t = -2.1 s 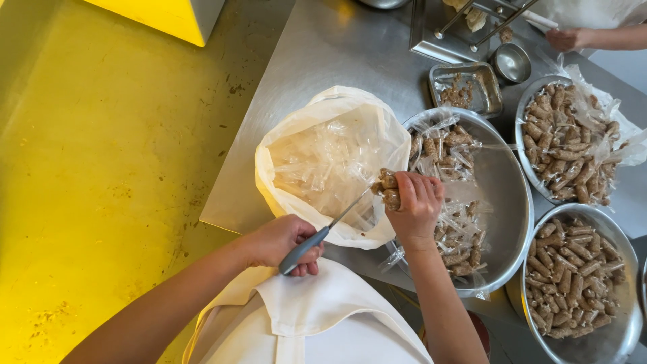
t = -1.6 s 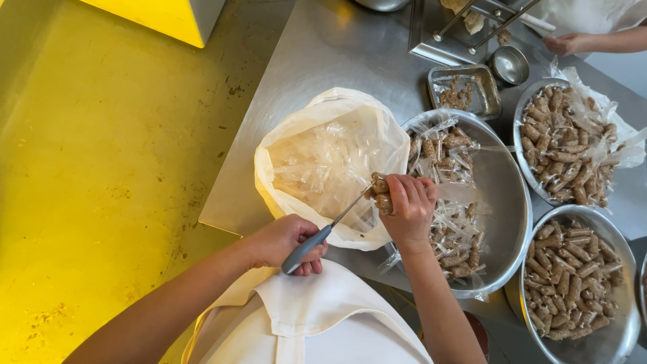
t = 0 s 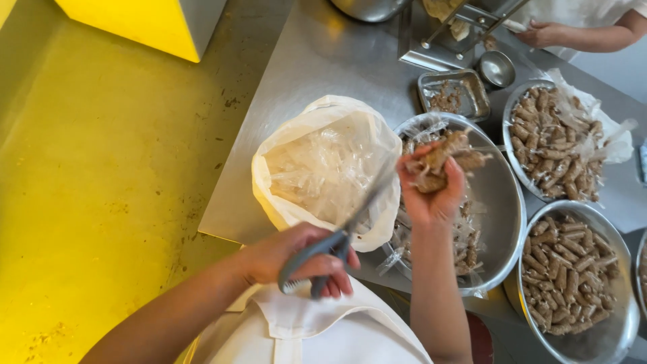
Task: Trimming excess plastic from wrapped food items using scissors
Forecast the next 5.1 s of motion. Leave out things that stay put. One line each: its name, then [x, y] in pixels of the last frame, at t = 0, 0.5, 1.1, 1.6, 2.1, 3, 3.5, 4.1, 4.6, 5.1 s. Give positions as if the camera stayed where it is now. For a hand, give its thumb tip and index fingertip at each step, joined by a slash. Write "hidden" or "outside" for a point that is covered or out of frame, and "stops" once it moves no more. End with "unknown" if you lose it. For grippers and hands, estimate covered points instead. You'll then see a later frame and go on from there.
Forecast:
grey-handled scissors: [342, 238] [351, 243] [345, 236] [344, 238] [346, 238] [331, 234] [328, 230] [323, 215] [362, 220] [365, 217]
bunch of wrapped sausages: [441, 163] [420, 169] [402, 180] [395, 179] [398, 183] [394, 182] [378, 181] [632, 269] hidden hidden
left hand: [346, 264]/[350, 270] [356, 268]/[350, 276] [349, 258]/[348, 264] [349, 263]/[348, 268] [354, 258]/[354, 266] [335, 249]/[337, 262] [333, 247]/[336, 257] [326, 231]/[325, 244] [370, 234]/[369, 242] [373, 231]/[372, 240]
right hand: [446, 161]/[439, 150] [421, 163]/[417, 153] [403, 173]/[398, 163] [385, 178]/[394, 168] [395, 176]/[393, 177] [390, 177]/[389, 180] [378, 174]/[377, 174] outside/[621, 265] [464, 209]/[461, 208] [461, 180]/[463, 177]

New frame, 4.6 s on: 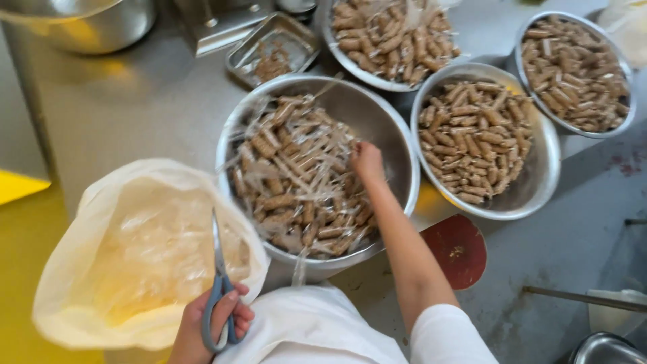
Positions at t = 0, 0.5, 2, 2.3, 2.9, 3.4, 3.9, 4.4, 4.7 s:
grey-handled scissors: [220, 281] [230, 269] [237, 261] [236, 266] [242, 268] [227, 292] [238, 301] [187, 332] [173, 342]
bunch of wrapped sausages: hidden hidden [337, 134] [304, 163] [335, 139] [379, 135] [285, 205] [229, 237] [208, 251]
left hand: [235, 290]/[246, 292] [245, 277]/[256, 280] [254, 267]/[262, 270] [254, 273]/[262, 275] [258, 277]/[265, 277] [246, 307]/[246, 298] [241, 337]/[239, 314] outside/[190, 356] outside/[182, 362]
right hand: [355, 151]/[354, 151] [330, 131]/[332, 125] [329, 152]/[321, 135] [311, 185]/[295, 174] [330, 149]/[341, 131] [377, 145]/[398, 115] [276, 243]/[265, 198] [227, 273]/[198, 238] [220, 273]/[179, 255]

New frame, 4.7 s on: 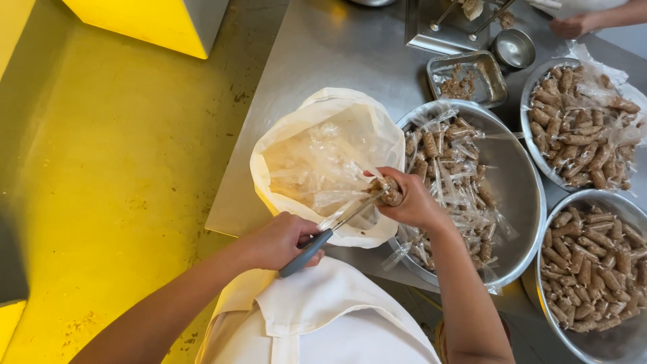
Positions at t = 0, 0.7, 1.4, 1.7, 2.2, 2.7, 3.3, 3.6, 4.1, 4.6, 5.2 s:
grey-handled scissors: [327, 233] [318, 233] [326, 226] [328, 230] [324, 223] [362, 252] [373, 193] [356, 180] [350, 238] [345, 230] [346, 234]
bunch of wrapped sausages: [386, 190] [382, 190] [387, 189] [386, 188] [387, 194] [411, 161] [390, 168] [397, 174] [409, 159] [404, 169] [401, 174]
left hand: [319, 258]/[319, 251] [310, 259]/[313, 256] [326, 253]/[325, 254] [326, 256]/[327, 256] [327, 248]/[325, 252] [364, 280]/[362, 290] [356, 211]/[365, 180] [350, 210]/[351, 178] [354, 263]/[351, 264] [349, 254]/[348, 259] [352, 254]/[351, 264]
right hand: [379, 212]/[365, 178] [388, 197]/[377, 175] [391, 183]/[386, 167] [394, 183]/[392, 168] [387, 192]/[392, 177] [406, 164]/[406, 147] [384, 173]/[369, 179] [393, 169]/[388, 159] [412, 152]/[411, 149] [408, 161]/[406, 155] [410, 166]/[404, 163]

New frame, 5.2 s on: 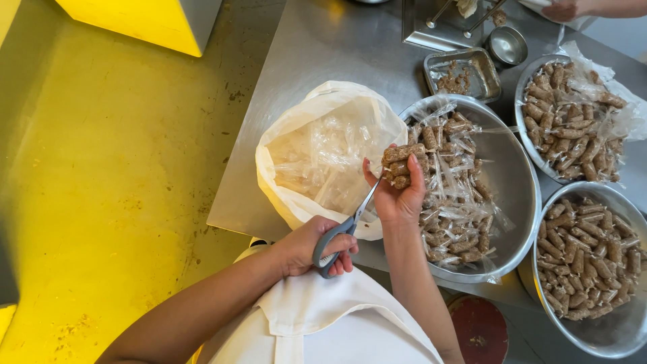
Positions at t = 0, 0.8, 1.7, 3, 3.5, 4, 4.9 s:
grey-handled scissors: [350, 223] [338, 216] [337, 216] [345, 213] [303, 199] [296, 108] [325, 125]
bunch of wrapped sausages: [402, 165] [399, 166] [388, 171] [394, 173] [531, 213] hidden hidden
left hand: [356, 243]/[355, 253] [345, 234]/[345, 246] [340, 235]/[343, 242] [345, 237]/[350, 246] [307, 214]/[311, 220] [289, 126]/[282, 106] [341, 139]/[330, 117]
right hand: [411, 156]/[405, 154] [407, 159]/[401, 158] [392, 162]/[394, 166] [402, 168]/[400, 168] [553, 213]/[541, 210] [413, 184]/[429, 161] [452, 173]/[469, 153]

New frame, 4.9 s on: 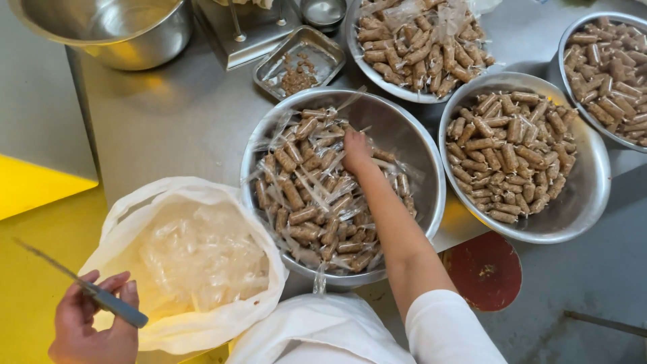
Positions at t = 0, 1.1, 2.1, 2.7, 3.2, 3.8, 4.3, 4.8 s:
grey-handled scissors: [89, 288] hidden [246, 279] [192, 337] [178, 356] [190, 346] [189, 342] [184, 344]
bunch of wrapped sausages: hidden [397, 134] [340, 179] [230, 253] [221, 279] [221, 272] [210, 262] [220, 258]
right hand: [347, 158]/[349, 130] [385, 147]/[392, 134] [317, 190]/[329, 176] [229, 283]/[200, 246] [231, 306]/[191, 277] [234, 289]/[199, 260] [222, 289]/[199, 249] [235, 277]/[222, 253]

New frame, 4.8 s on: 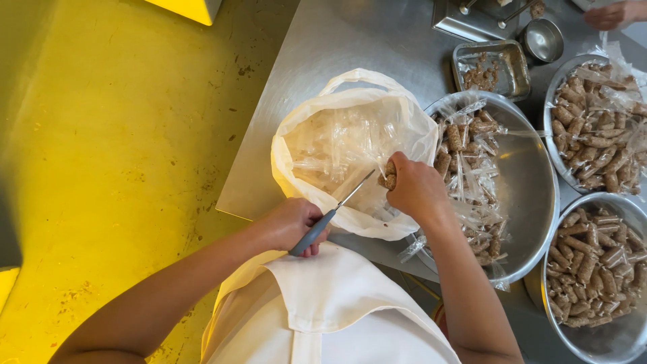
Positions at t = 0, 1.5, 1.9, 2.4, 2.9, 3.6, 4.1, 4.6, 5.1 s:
grey-handled scissors: [330, 214] [372, 224] [367, 215] [365, 221] [356, 212] [344, 218] [370, 216] [413, 218] [411, 209]
bunch of wrapped sausages: [390, 174] [444, 149] [431, 156] [431, 163] [418, 169] [450, 192] hidden hidden hidden
left hand: [326, 238]/[326, 238] [379, 244]/[379, 255] [375, 234]/[373, 243] [374, 243]/[370, 251] [365, 230]/[364, 239] [351, 233]/[350, 241] [378, 232]/[376, 239] [420, 235]/[418, 237] [423, 224]/[422, 226]
right hand: [395, 197]/[391, 171] [454, 141]/[452, 128] [437, 149]/[436, 137] [445, 151]/[439, 144] [426, 158]/[421, 155] [464, 186]/[461, 185] [515, 225]/[515, 224] [473, 199]/[472, 190] [524, 181]/[522, 177]

